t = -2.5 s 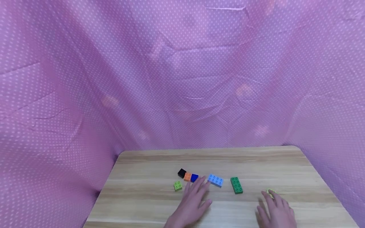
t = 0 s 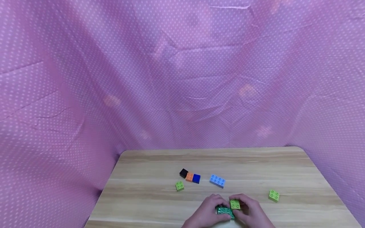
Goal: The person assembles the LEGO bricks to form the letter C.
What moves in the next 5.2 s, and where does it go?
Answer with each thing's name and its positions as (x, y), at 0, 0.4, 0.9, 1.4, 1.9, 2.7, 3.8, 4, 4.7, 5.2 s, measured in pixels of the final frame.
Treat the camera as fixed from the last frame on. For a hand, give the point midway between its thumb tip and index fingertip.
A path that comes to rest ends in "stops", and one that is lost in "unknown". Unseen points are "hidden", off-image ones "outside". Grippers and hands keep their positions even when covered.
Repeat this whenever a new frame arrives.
lime green 2x2 brick: (235, 205) (235, 208) (235, 210) stops
lime green 2x2 brick: (180, 186) (180, 186) (180, 186) (180, 186) (180, 186) (180, 186) (206, 203) (209, 207) (214, 211) (218, 212)
left hand: (229, 210) (229, 211) (228, 210) (228, 210) (199, 193) (179, 187) (208, 202) (212, 206) (218, 211) (222, 212)
right hand: (227, 205) (227, 209) (226, 210) stops

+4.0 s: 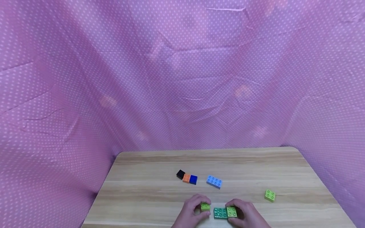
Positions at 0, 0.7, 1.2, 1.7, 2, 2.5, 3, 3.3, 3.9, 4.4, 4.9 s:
lime green 2x2 brick: (205, 207) (211, 211) (214, 212) (214, 212) (214, 212) (214, 211) (214, 211) (214, 210) (213, 210) (213, 209) (212, 206)
left hand: (209, 206) (215, 211) (218, 212) (218, 213) (218, 213) (216, 206) (177, 181) (172, 177) (181, 180) (186, 179) (187, 178)

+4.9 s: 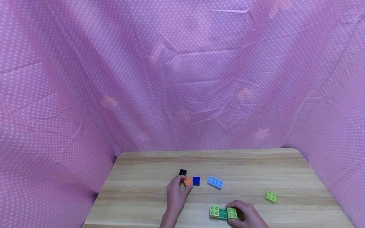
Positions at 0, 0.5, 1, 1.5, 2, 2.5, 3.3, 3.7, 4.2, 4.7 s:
orange 2x2 brick: (188, 182) (190, 185) (206, 205) (213, 212) (214, 213) (214, 213) stops
left hand: (188, 181) (192, 184) (207, 203) (214, 209) (216, 211) (215, 211) (214, 209) (215, 209) (215, 210) (206, 196)

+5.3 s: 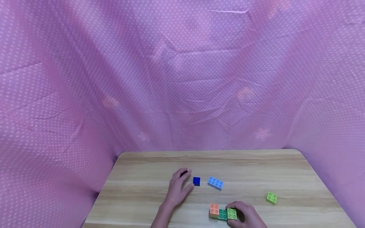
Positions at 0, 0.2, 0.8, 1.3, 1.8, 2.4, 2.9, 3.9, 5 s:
black 2x2 brick: (184, 174) (183, 174) (184, 178) (185, 179) (202, 191) (211, 203) (212, 206) stops
left hand: (189, 176) (188, 177) (185, 177) (184, 177) (201, 189) (212, 202) (213, 205) (215, 207) (215, 207)

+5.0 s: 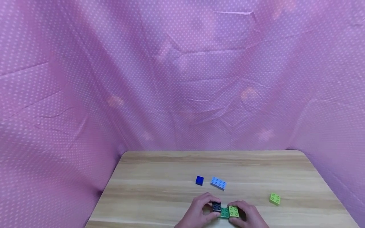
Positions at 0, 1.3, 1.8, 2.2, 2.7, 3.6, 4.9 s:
dark blue 2x2 brick: (200, 181) (200, 181) (200, 180) (199, 182) (199, 183) (211, 200) (217, 203)
left hand: (219, 206) (193, 169) (202, 178) (202, 180) (201, 181) (213, 197) (220, 202)

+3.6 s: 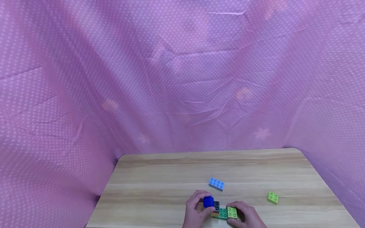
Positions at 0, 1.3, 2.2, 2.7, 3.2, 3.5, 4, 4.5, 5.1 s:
black 2x2 brick: (217, 206) hidden hidden hidden hidden (215, 213) stops
dark blue 2x2 brick: (209, 202) (215, 205) (217, 205) (215, 206) stops
left hand: (210, 198) (218, 204) (219, 204) (217, 203) (217, 205) (215, 204) (197, 179) (210, 178) (212, 183)

